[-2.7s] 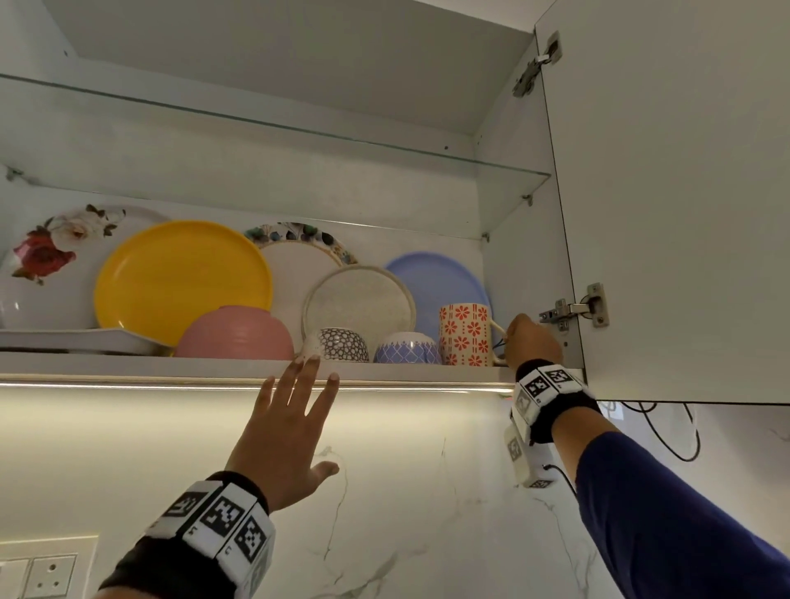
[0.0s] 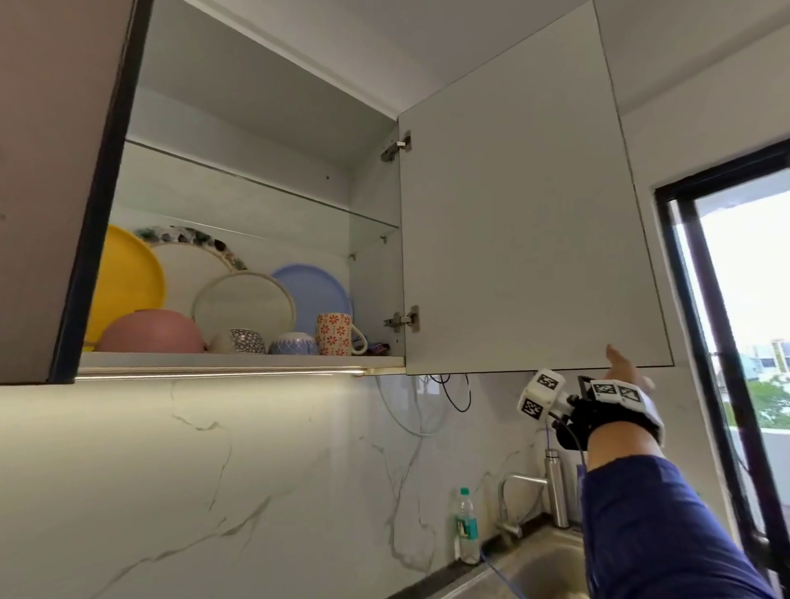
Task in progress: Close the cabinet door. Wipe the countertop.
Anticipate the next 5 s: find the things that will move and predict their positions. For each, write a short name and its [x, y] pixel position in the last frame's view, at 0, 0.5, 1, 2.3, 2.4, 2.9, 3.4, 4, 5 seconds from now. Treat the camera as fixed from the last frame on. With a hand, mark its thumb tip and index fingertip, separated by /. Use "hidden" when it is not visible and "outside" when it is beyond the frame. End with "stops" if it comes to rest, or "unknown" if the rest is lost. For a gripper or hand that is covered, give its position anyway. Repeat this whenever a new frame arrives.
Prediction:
brown ribbed cabinet door: [525, 216] hidden hidden [316, 269] [317, 274] hidden hidden hidden hidden
brown ribbed cabinet door with white label: [59, 185] hidden hidden outside outside hidden hidden hidden hidden

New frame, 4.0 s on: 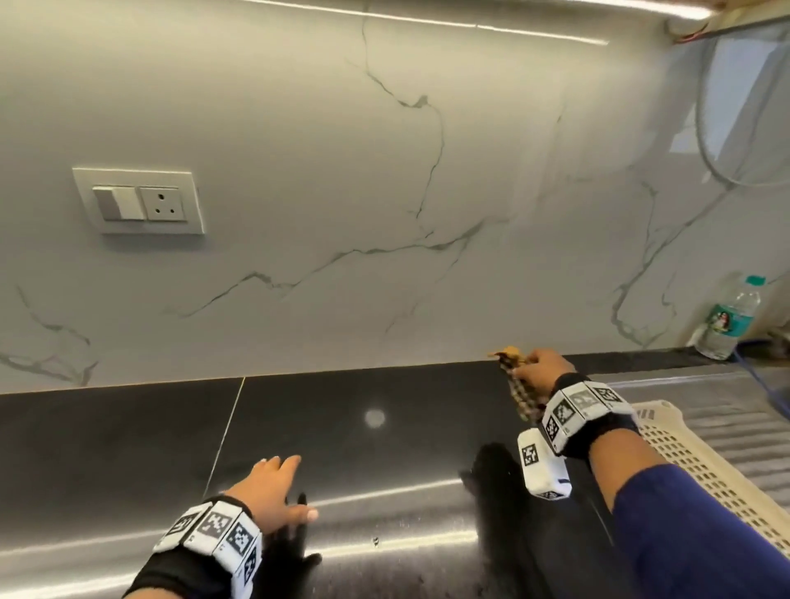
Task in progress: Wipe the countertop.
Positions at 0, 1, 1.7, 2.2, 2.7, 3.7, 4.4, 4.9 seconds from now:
yellow and black checkered cloth: [520, 379] [433, 379] [114, 412] [255, 397] [516, 392] outside [461, 449] [535, 494]
left hand: [316, 505]/[296, 448] [278, 512]/[250, 441] [149, 567]/[136, 477] [141, 571]/[123, 472] [138, 582]/[131, 522] outside outside unknown
right hand: [514, 372]/[523, 372] [409, 393]/[430, 360] [86, 450]/[112, 395] [245, 426]/[253, 386] [486, 402]/[511, 373] outside [436, 472]/[448, 421] [496, 508]/[514, 451]

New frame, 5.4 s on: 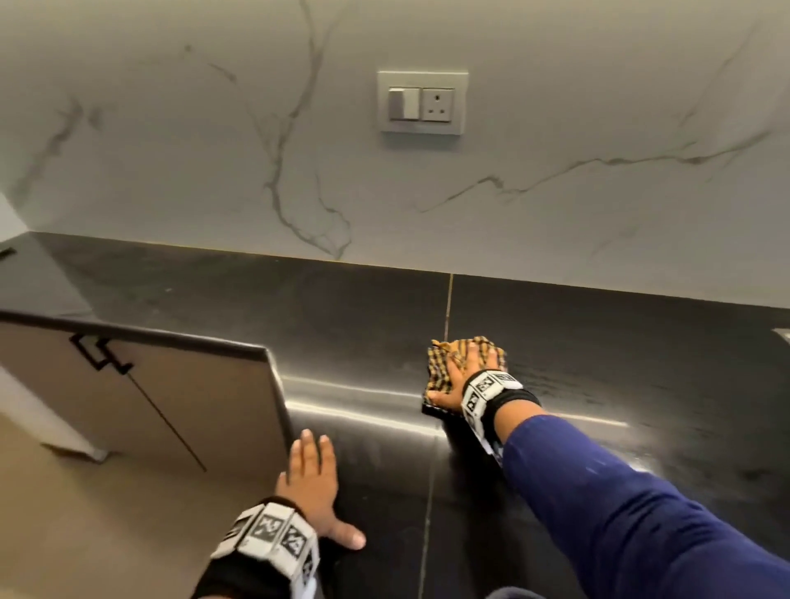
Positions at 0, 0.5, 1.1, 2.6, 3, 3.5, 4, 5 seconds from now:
yellow and black checkered cloth: [462, 372] [355, 406] outside [398, 527] outside outside [389, 577] outside
left hand: [363, 540]/[319, 440] [358, 537]/[286, 448] outside/[329, 508] outside/[344, 506] outside/[379, 525] outside/[389, 514] outside/[284, 533] outside
right hand: [433, 388]/[444, 346] [335, 448]/[344, 395] outside [389, 590]/[382, 504] outside outside outside/[361, 583] outside

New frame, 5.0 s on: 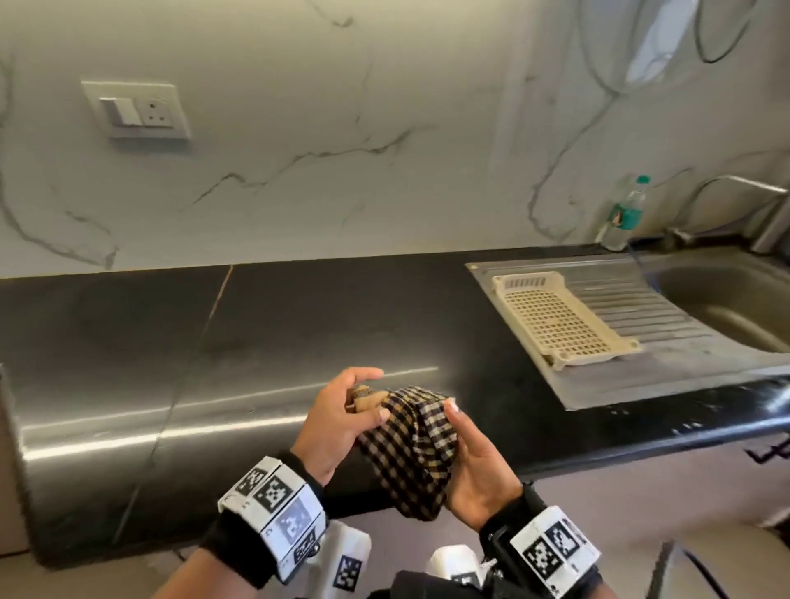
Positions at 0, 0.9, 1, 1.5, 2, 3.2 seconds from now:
yellow and black checkered cloth: [407, 445] [447, 285] [444, 297] [459, 294] [557, 298] [551, 334]
left hand: [388, 418]/[387, 380] [421, 282]/[474, 278] [397, 280]/[457, 276] [442, 280]/[470, 287] [545, 287]/[536, 297] [575, 393]/[572, 350]
right hand: [442, 408]/[391, 410] [466, 293]/[436, 276] [457, 309]/[425, 306] [454, 277]/[447, 262] [556, 297]/[541, 291] [566, 347]/[554, 337]

